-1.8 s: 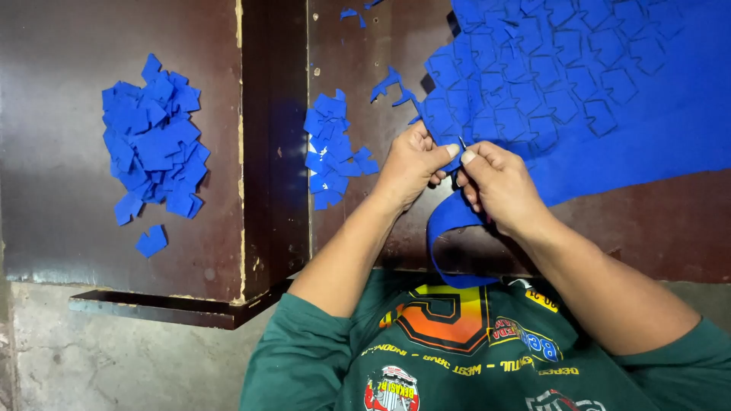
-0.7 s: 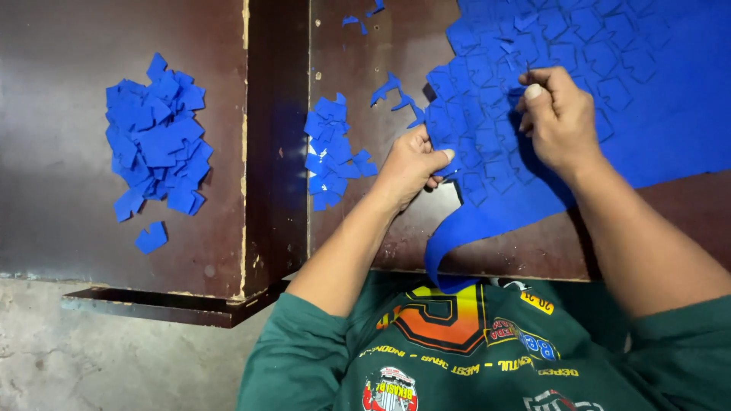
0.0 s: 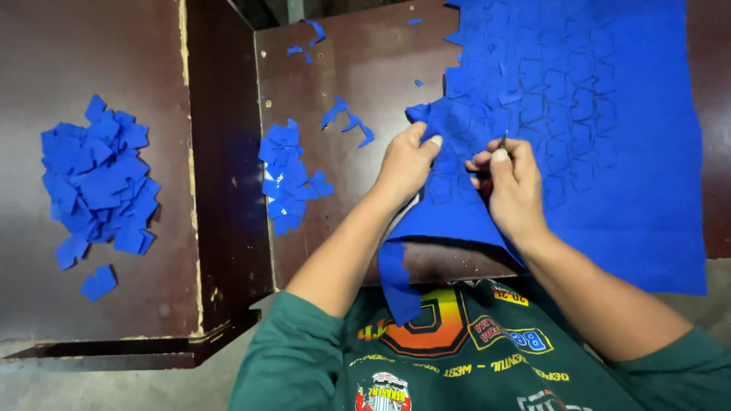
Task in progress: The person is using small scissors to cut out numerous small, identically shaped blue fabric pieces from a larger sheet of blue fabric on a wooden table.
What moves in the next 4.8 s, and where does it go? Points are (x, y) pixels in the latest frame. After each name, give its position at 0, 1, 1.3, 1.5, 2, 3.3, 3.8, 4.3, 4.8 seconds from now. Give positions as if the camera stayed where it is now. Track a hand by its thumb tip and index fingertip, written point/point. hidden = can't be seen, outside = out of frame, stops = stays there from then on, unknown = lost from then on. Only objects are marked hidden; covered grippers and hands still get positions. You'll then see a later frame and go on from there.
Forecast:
small red-handled scissors: (499, 155) (481, 114) (440, 126) (441, 148) (451, 156) (430, 155) (426, 157) stops
large blue fabric sheet: (577, 131) (570, 132) (564, 123) (554, 118) (549, 117) (539, 119) stops
left hand: (435, 142)/(436, 147) (418, 132)/(415, 139) (414, 140)/(416, 141) (407, 140)/(410, 139) (402, 140)/(407, 142) (402, 153)/(402, 139) (401, 154)/(402, 140) (401, 156)/(402, 141) (399, 151)/(395, 143)
right hand: (500, 152)/(489, 148) (477, 121)/(478, 107) (442, 122)/(426, 117) (434, 137)/(423, 142) (435, 141)/(427, 149) (419, 150)/(422, 170) (420, 151)/(420, 170) (419, 153)/(419, 169) (415, 151)/(415, 167)

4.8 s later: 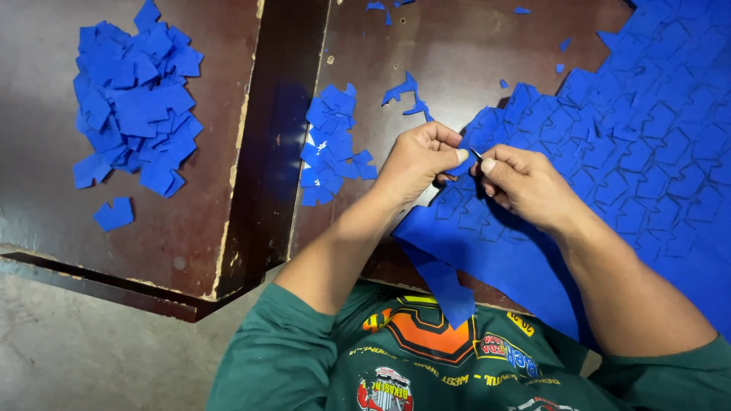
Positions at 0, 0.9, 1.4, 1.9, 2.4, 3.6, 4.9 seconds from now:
small red-handled scissors: (488, 168) (479, 162) (504, 164) (578, 104) (578, 103) (595, 142) (540, 173)
large blue fabric sheet: (635, 166) (632, 165) (636, 157) (674, 176) (664, 181) (668, 189) (647, 190)
left hand: (464, 156)/(460, 144) (465, 161)/(461, 146) (451, 130)/(451, 111) (532, 100)/(527, 88) (533, 98)/(533, 89) (537, 138)/(533, 134) (534, 129)/(528, 133)
right hand: (483, 161)/(476, 177) (476, 156)/(471, 172) (498, 142)/(483, 148) (543, 112)/(557, 95) (539, 122)/(556, 91) (609, 137)/(592, 117) (552, 164)/(535, 154)

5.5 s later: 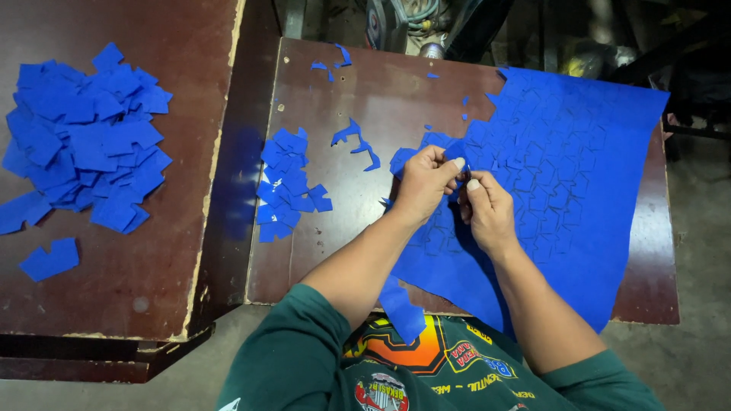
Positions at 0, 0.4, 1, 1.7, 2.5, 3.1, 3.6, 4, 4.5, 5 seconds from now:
small red-handled scissors: (466, 188) (467, 189) (469, 187) (482, 179) (469, 186) stops

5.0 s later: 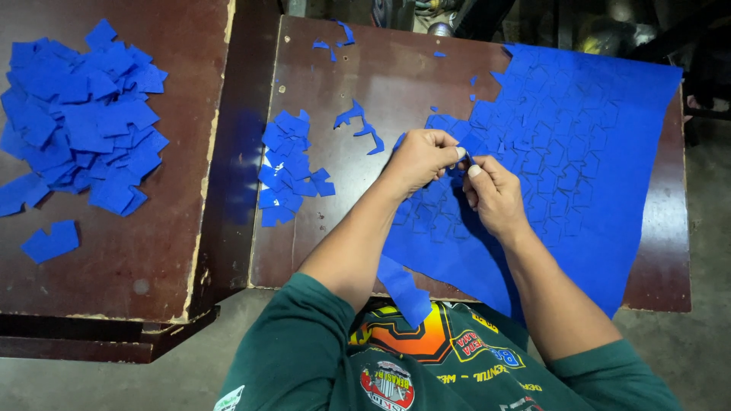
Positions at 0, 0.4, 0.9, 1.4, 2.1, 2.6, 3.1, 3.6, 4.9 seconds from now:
small red-handled scissors: (472, 168) (471, 168) (471, 167) (477, 165) (478, 168) (477, 169) (477, 169) (476, 169) (488, 168)
right hand: (471, 166)/(458, 169) (472, 167)/(459, 168) (473, 167)/(460, 168) (480, 168)/(467, 171) (481, 166)/(465, 165) (479, 167)/(464, 166) (480, 167)/(465, 167) (479, 167)/(465, 166) (471, 173)/(475, 161)

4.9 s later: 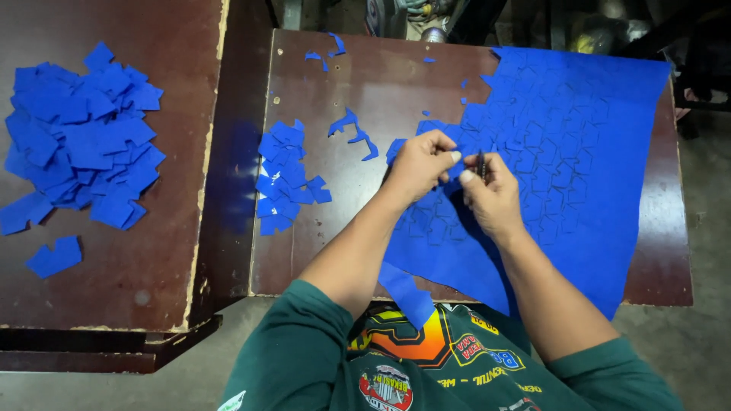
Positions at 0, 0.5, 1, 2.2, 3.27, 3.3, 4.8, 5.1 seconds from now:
small red-handled scissors: (481, 169) (475, 181) (469, 179) (467, 170) (471, 167) (474, 165) (467, 172) (468, 168)
right hand: (464, 175)/(467, 163) (481, 168)/(467, 161) (473, 171)/(459, 170) (470, 165)/(457, 169) (476, 163)/(465, 166) (478, 162)/(467, 165) (471, 168)/(457, 167) (470, 166)/(457, 167)

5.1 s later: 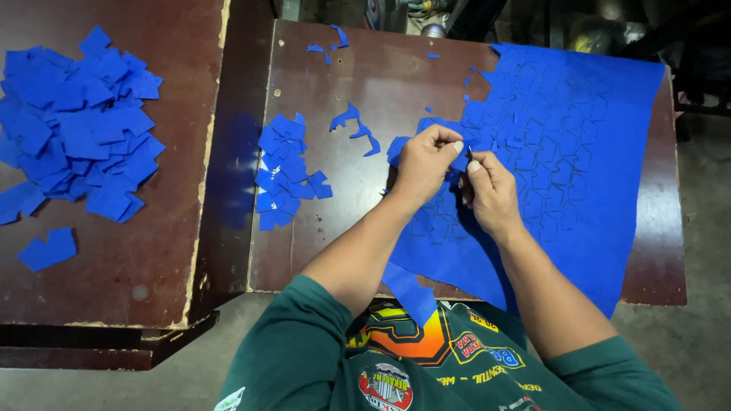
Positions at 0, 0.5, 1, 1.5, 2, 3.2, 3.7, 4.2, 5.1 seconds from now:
small red-handled scissors: (471, 166) (471, 165) (474, 164) (478, 160) (488, 173) (486, 153) (489, 149) (496, 150) (504, 149)
left hand: (457, 146)/(461, 140) (459, 147)/(461, 141) (460, 150)/(464, 144) (463, 155)/(466, 149) (445, 139)/(452, 122) (430, 202)/(422, 170) (420, 185)/(405, 176) (418, 190)/(405, 173) (405, 182)/(405, 175)
right hand: (473, 164)/(460, 165) (473, 163)/(461, 163) (476, 161)/(463, 164) (482, 160)/(471, 166) (497, 155)/(481, 150) (486, 160)/(486, 155) (487, 153)/(491, 145) (492, 152)/(495, 146) (505, 151)/(504, 146)

